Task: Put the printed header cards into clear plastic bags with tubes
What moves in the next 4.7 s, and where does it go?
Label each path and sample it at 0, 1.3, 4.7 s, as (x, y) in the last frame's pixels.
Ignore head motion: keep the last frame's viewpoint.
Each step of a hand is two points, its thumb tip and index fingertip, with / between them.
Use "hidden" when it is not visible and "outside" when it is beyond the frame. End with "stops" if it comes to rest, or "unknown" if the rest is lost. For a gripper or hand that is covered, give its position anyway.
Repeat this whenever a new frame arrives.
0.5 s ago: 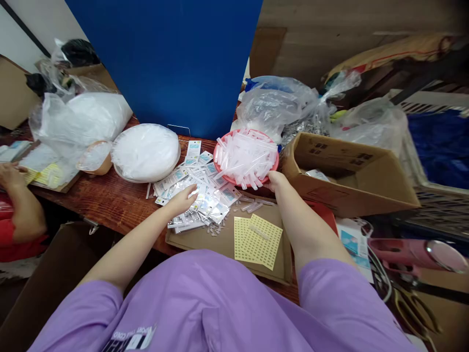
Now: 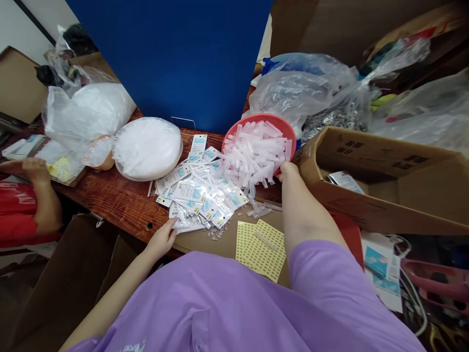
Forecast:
red plastic basin: (259, 147) (265, 150) outside
bunch of small clear plastic tubes: (254, 154) (258, 195) hidden
left hand: (175, 230)/(177, 218) (211, 209)/(210, 197) outside
right hand: (272, 158)/(275, 156) (289, 160)/(289, 142) outside

